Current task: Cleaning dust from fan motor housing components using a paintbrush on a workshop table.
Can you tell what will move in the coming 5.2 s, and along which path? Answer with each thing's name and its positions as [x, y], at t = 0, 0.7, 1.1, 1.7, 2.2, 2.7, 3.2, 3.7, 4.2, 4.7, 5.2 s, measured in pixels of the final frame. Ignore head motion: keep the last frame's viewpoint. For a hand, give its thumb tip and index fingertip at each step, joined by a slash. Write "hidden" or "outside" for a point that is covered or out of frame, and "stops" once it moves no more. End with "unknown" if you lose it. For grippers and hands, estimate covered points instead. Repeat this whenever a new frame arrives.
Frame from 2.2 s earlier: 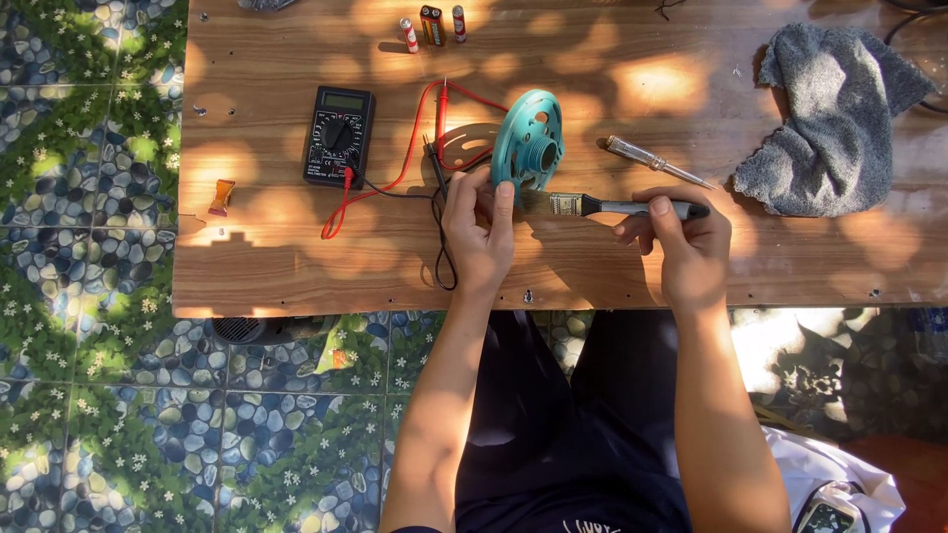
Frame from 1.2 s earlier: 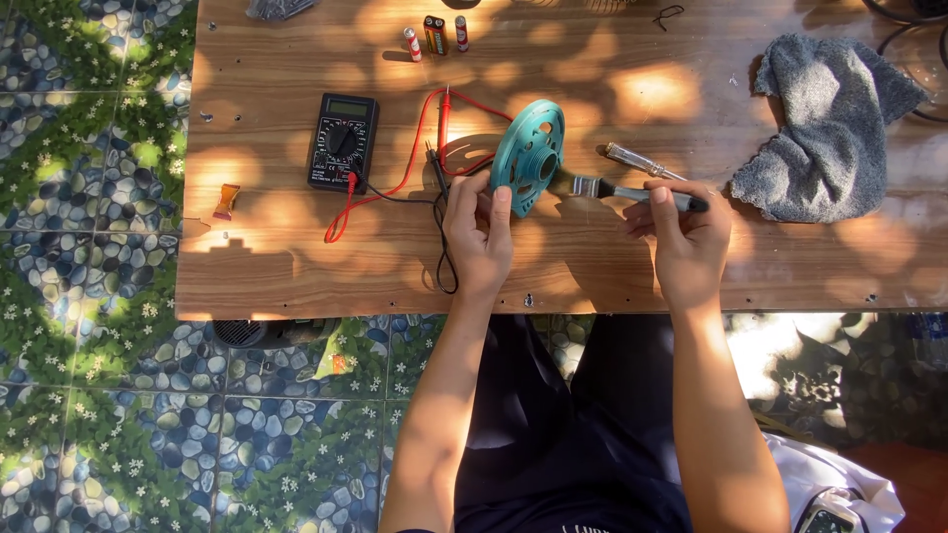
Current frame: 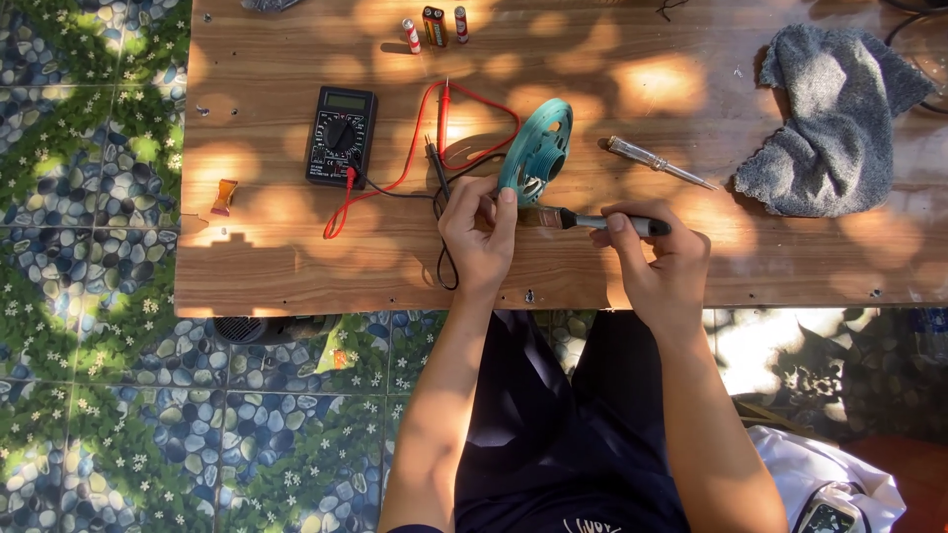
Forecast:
teal round fan motor cover: [538, 151] [536, 165] [536, 159] [532, 167] [535, 167] [535, 164] [534, 168] [534, 171] [536, 161] [536, 178] [537, 172]
paintbrush with grey and black handle: [592, 221] [616, 212] [597, 218] [631, 181] [649, 180] [627, 201] [640, 188] [633, 212] [633, 181] [625, 211] [608, 226]
right hand: [626, 214]/[613, 216] [644, 208]/[630, 205] [650, 201]/[636, 198] [664, 184]/[650, 178] [667, 189]/[653, 184] [668, 205]/[653, 201] [664, 204]/[650, 202] [659, 199]/[651, 196] [654, 194]/[644, 193] [658, 204]/[641, 203] [642, 223]/[629, 221]

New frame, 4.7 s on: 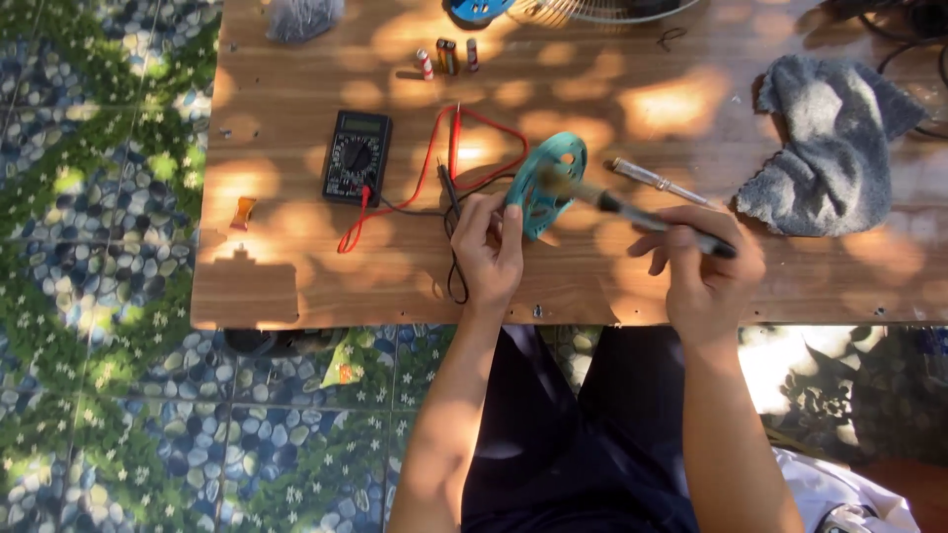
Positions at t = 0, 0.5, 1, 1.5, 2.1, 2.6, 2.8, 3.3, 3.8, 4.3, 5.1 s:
paintbrush with grey and black handle: [637, 216] [620, 231] [625, 225] [629, 215] [637, 210] [659, 197] [649, 193] [647, 204] [624, 225] [654, 194] [648, 197]
right hand: [671, 209]/[653, 208] [654, 228]/[641, 226] [661, 216]/[648, 217] [673, 208]/[655, 209] [673, 210]/[659, 208] [687, 199]/[673, 198] [688, 202]/[671, 195] [678, 199]/[664, 201] [659, 221]/[645, 223] [684, 196]/[670, 194] [662, 207]/[651, 204]

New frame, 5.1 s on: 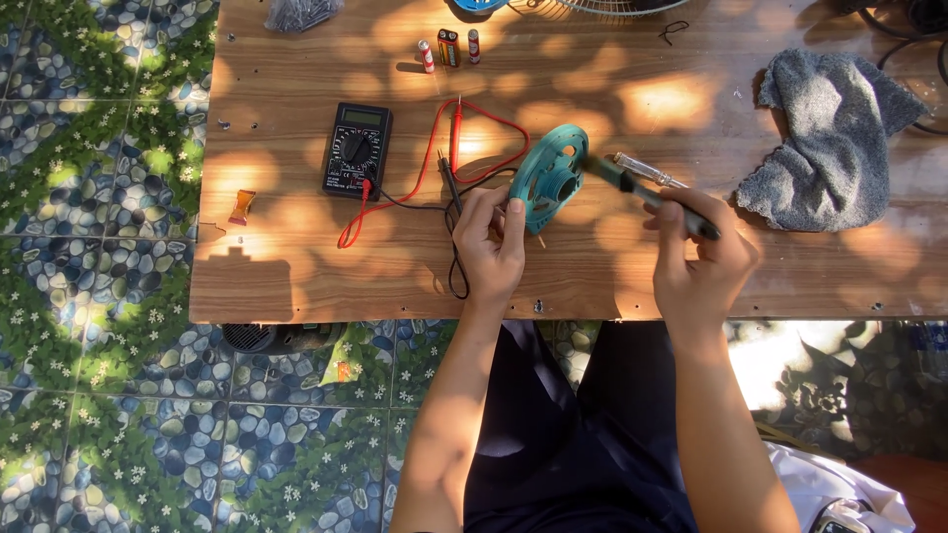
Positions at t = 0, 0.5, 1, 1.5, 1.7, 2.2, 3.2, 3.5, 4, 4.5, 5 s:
paintbrush with grey and black handle: [649, 197] [659, 180] [648, 180] [615, 207] [617, 206] [643, 182] [704, 149] [658, 199] [648, 204] [607, 239] [614, 234]
right hand: [663, 207]/[651, 204] [689, 199]/[672, 191] [682, 179]/[682, 164] [655, 203]/[642, 199] [656, 203]/[643, 198] [665, 191]/[646, 190] [723, 172]/[716, 158] [693, 187]/[683, 186] [668, 211]/[653, 215] [645, 227]/[629, 232] [649, 229]/[633, 231]

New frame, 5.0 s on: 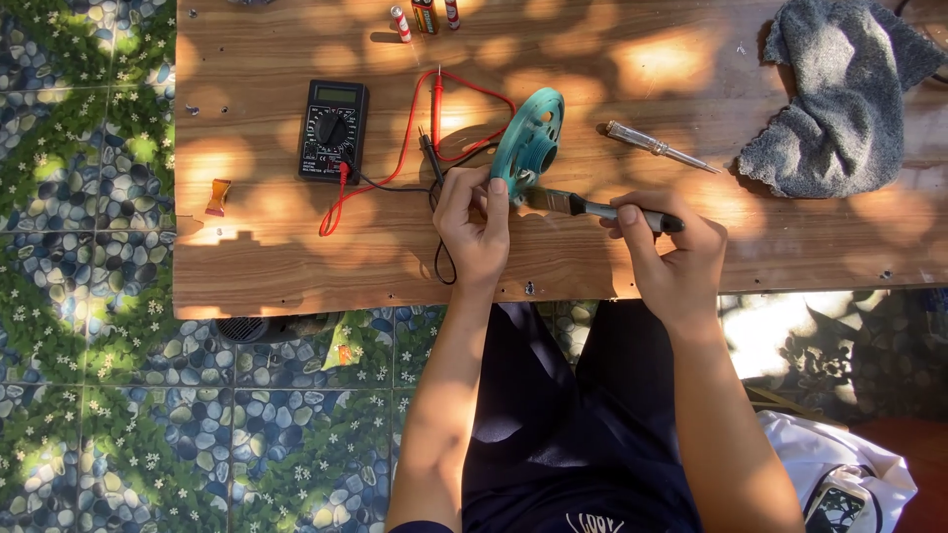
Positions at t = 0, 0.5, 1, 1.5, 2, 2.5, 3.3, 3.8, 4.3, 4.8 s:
paintbrush with grey and black handle: [600, 210] [602, 206] [601, 216] [596, 204] [617, 194] [629, 197] [633, 186] [652, 206] [628, 197] [611, 215]
right hand: [638, 204]/[621, 206] [633, 207]/[619, 210] [637, 204]/[621, 206] [629, 201]/[618, 199] [640, 200]/[625, 200] [645, 199]/[633, 197] [647, 196]/[632, 195] [687, 206]/[679, 200] [660, 194]/[648, 193] [644, 226]/[630, 219]

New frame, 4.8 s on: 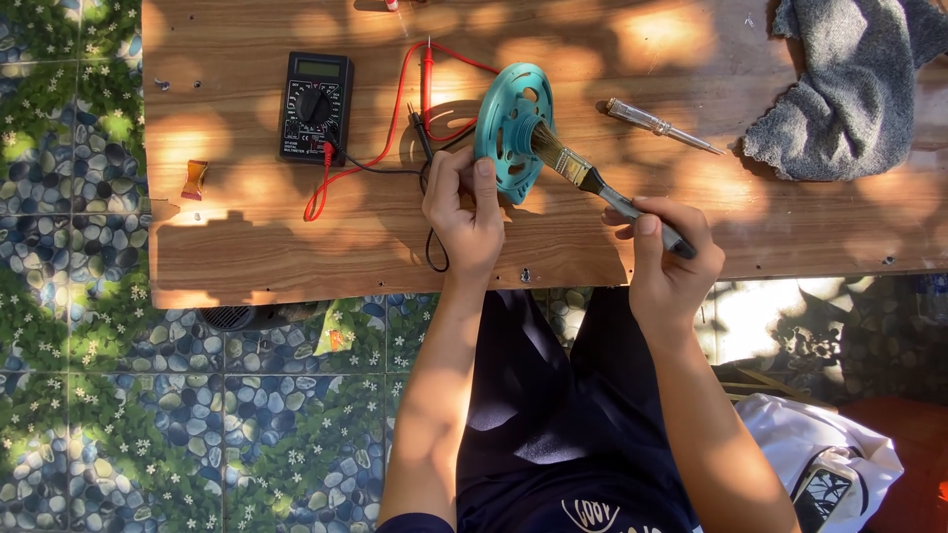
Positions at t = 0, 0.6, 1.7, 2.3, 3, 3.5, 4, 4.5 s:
teal round fan motor cover: [515, 130] [520, 131] [524, 133] [519, 134] [527, 135] [533, 137] [551, 146] [543, 139]
paintbrush with grey and black handle: [613, 197] [643, 161] [663, 142] [602, 209] [630, 175] [621, 169] [636, 160] [643, 144]
left hand: [485, 156]/[495, 155] [491, 159]/[502, 159] [500, 164]/[499, 160] [491, 158]/[501, 160] [491, 160]/[505, 160] [501, 165]/[509, 163] [525, 176]/[517, 171] [530, 178]/[518, 172]
right hand: [649, 209]/[634, 201] [688, 158]/[665, 160] [707, 140]/[700, 140] [631, 228]/[623, 223] [658, 169]/[647, 172] [627, 164]/[633, 161] [654, 134]/[661, 150] [665, 115]/[673, 131]

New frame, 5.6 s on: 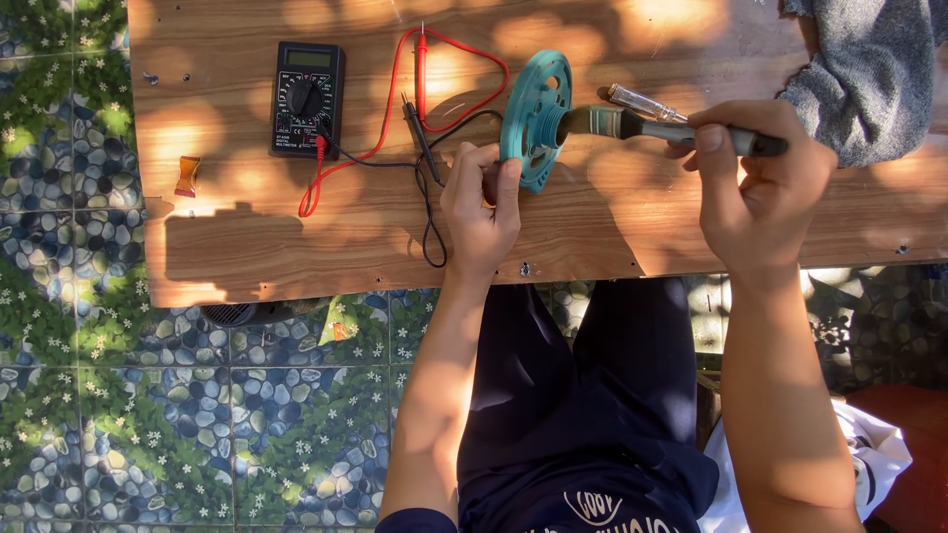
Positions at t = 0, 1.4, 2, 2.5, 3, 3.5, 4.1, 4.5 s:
paintbrush with grey and black handle: [673, 133] [665, 134] [668, 133] [665, 143] [661, 152] stops
right hand: [692, 135]/[692, 127] [722, 142]/[715, 128] [731, 133]/[724, 124] [736, 148]/[706, 121] [741, 145]/[714, 143] [677, 152]/[689, 137] [727, 159]/[709, 145] [730, 163]/[706, 108]

